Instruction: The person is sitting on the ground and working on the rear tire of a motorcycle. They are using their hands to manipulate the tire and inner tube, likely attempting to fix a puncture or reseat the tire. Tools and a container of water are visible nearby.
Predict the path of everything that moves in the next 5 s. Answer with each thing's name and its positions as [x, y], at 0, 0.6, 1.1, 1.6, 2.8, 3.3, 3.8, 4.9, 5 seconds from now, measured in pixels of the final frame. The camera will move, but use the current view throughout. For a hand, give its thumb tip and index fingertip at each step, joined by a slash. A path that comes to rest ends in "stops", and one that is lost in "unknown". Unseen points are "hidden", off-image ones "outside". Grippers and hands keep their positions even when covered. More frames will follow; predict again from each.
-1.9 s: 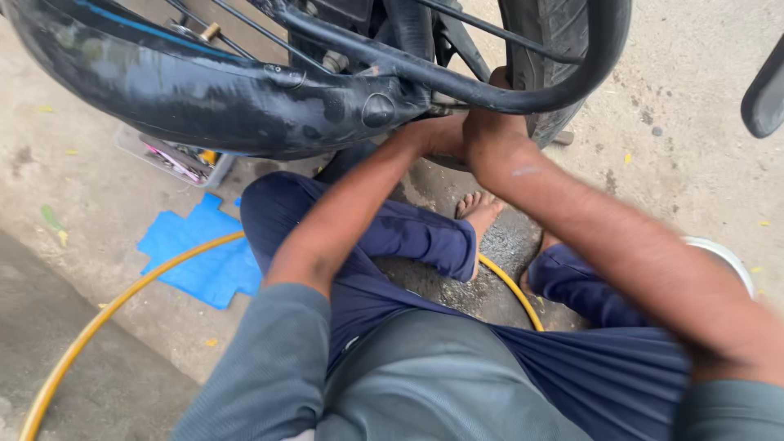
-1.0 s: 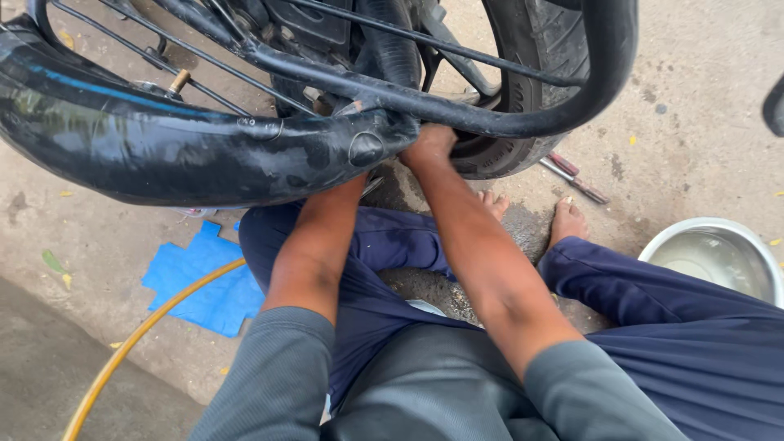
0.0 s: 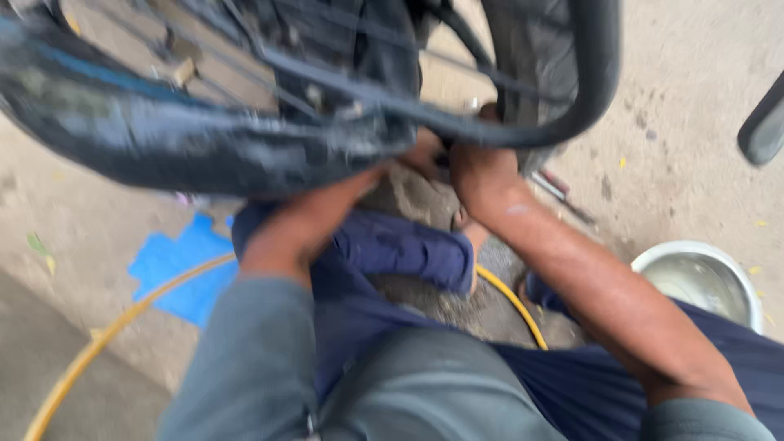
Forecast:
black motorcycle rear tire: [533, 80] [511, 100] [521, 109] [525, 108] [532, 98] [510, 104] [426, 59] [460, 11] [461, 7]
left hand: [431, 176]/[440, 143] [386, 123]/[379, 97] [455, 168]/[462, 151] [393, 151]/[379, 117] [478, 203]/[458, 159] [472, 192]/[465, 143] [382, 77]/[409, 60] outside outside
right hand: [461, 158]/[466, 149] [382, 121]/[387, 108] [439, 168]/[438, 155] [456, 142]/[454, 107] [545, 153]/[540, 146] [551, 172]/[504, 167] [483, 161]/[463, 164] [516, 136]/[498, 138] [518, 137]/[500, 138]

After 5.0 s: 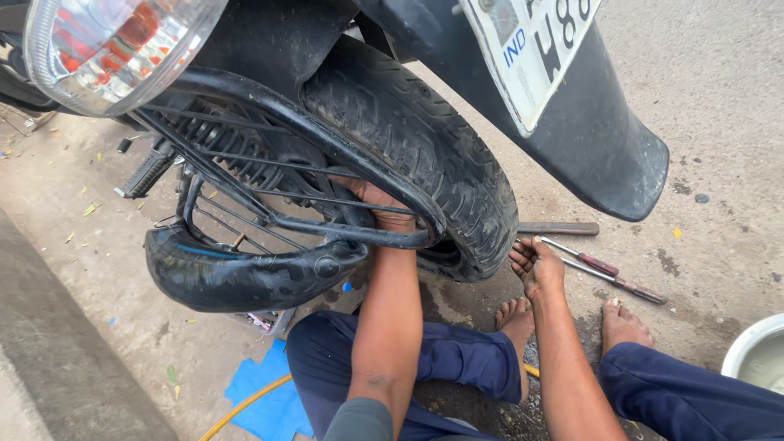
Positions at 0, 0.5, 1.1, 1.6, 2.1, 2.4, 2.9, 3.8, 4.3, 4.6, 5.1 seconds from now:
black motorcycle rear tire: [435, 153] [434, 153] [430, 155] [431, 151] [460, 171] [515, 172] [544, 157] [530, 191] [447, 159] [429, 155] [442, 150]
left hand: [338, 168]/[370, 138] [350, 173]/[374, 150] [359, 169]/[380, 148] [375, 169]/[392, 149] [411, 186]/[422, 164] [510, 244]/[501, 205] [528, 279]/[494, 223] [452, 273]/[429, 227] [448, 283]/[422, 232] [455, 283]/[435, 246] [428, 208]/[433, 186]
right hand: [536, 233]/[521, 237] [537, 231]/[522, 234] [538, 229]/[523, 232] [538, 201]/[502, 202] [539, 218]/[510, 219] [579, 187]/[558, 180] [588, 175]/[592, 143] [471, 326]/[482, 316] [532, 210]/[491, 208] [533, 191]/[500, 211] [536, 193]/[502, 200]

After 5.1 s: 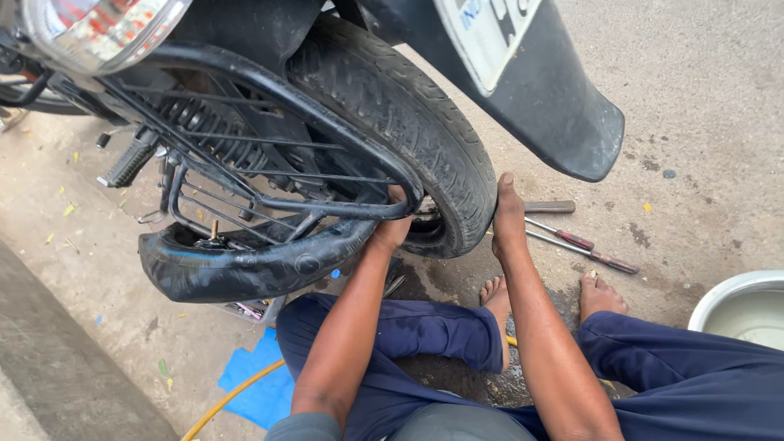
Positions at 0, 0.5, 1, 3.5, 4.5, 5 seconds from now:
black motorcycle rear tire: [423, 135] [412, 132] [413, 178] [449, 197] [467, 185] [467, 185]
black rubber piece: hidden hidden hidden hidden [424, 267] [428, 286]
left hand: [410, 192]/[415, 171] [446, 210]/[427, 191] [356, 224]/[378, 214] [481, 235]/[477, 199] [402, 281]/[398, 269] [408, 286]/[414, 275]
right hand: [513, 173]/[481, 183] [504, 175]/[482, 183] [480, 189]/[469, 183] [476, 257]/[481, 240] [493, 254]/[486, 265] [444, 279]/[433, 276]

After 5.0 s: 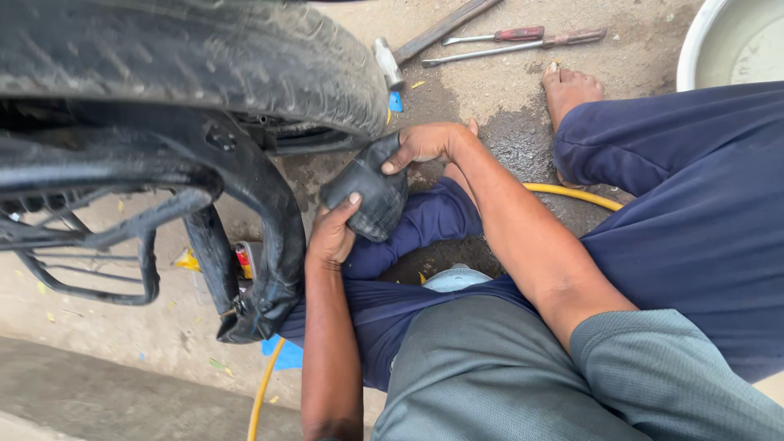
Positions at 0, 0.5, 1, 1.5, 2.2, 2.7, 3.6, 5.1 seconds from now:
black motorcycle rear tire: [257, 74] [257, 74] [295, 84] [286, 82] [301, 135] [282, 97] [306, 98] [358, 49]
black rubber piece: [368, 190] [298, 200] [287, 171] [307, 169] [292, 125] hidden hidden hidden
left hand: [352, 199]/[354, 182] [318, 202]/[334, 213] [279, 156]/[292, 148] [288, 167]/[305, 149] [306, 128]/[294, 119] [268, 102]/[295, 68] [341, 113]/[328, 96] [336, 132]/[319, 118]
right hand: [387, 167]/[379, 167] [408, 51]/[399, 68] [405, 42]/[342, 75] [395, 43]/[352, 67] [398, 30]/[366, 53] [400, 35]/[365, 46] [398, 16]/[372, 20] [433, 32]/[423, 49]

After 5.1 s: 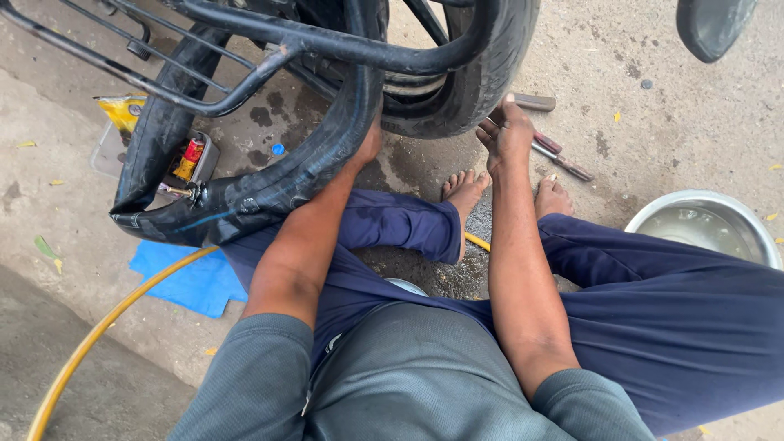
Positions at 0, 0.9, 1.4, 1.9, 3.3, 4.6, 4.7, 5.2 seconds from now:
black motorcycle rear tire: [490, 67] [477, 59] [493, 59] [504, 13] outside stops
black inner tube with blue stripe: [233, 211] [233, 211] [233, 211] [233, 211] [231, 201] [361, 93] [366, 96] [371, 88]
left hand: [373, 111]/[367, 89] [360, 248]/[358, 212] [367, 94]/[359, 79] [351, 66]/[345, 55] [226, 236]/[243, 226] [351, 104]/[337, 101] [360, 127]/[349, 123] [353, 117]/[346, 89]
right hand: [509, 99]/[491, 105] [375, 137]/[373, 111] [394, 146]/[411, 131] [401, 156]/[418, 130] [274, 243]/[224, 165] [381, 93]/[389, 78] [383, 98]/[391, 84] [391, 97]/[395, 69]

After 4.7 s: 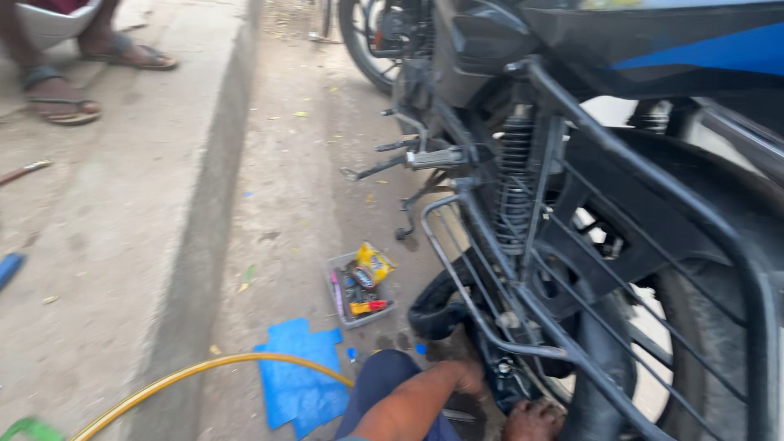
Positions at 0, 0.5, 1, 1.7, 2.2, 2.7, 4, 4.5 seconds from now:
black motorcycle rear tire: [708, 318] [708, 318] [708, 318] [708, 318] [639, 420] [675, 436] [689, 425] [704, 419]
black inner tube with blue stripe: [505, 382] [513, 380] [520, 399] [518, 391] [539, 422] [525, 404] [543, 419] [538, 418]
left hand: [486, 401]/[476, 388] [486, 389]/[493, 365] [495, 381]/[496, 373] [496, 397]/[495, 384] outside/[530, 435] [504, 399]/[503, 392] [499, 406]/[512, 384] [501, 424]/[513, 399]
right hand: [521, 399]/[533, 394] [528, 404]/[544, 388] outside/[513, 418] [540, 427]/[546, 421] outside outside outside outside

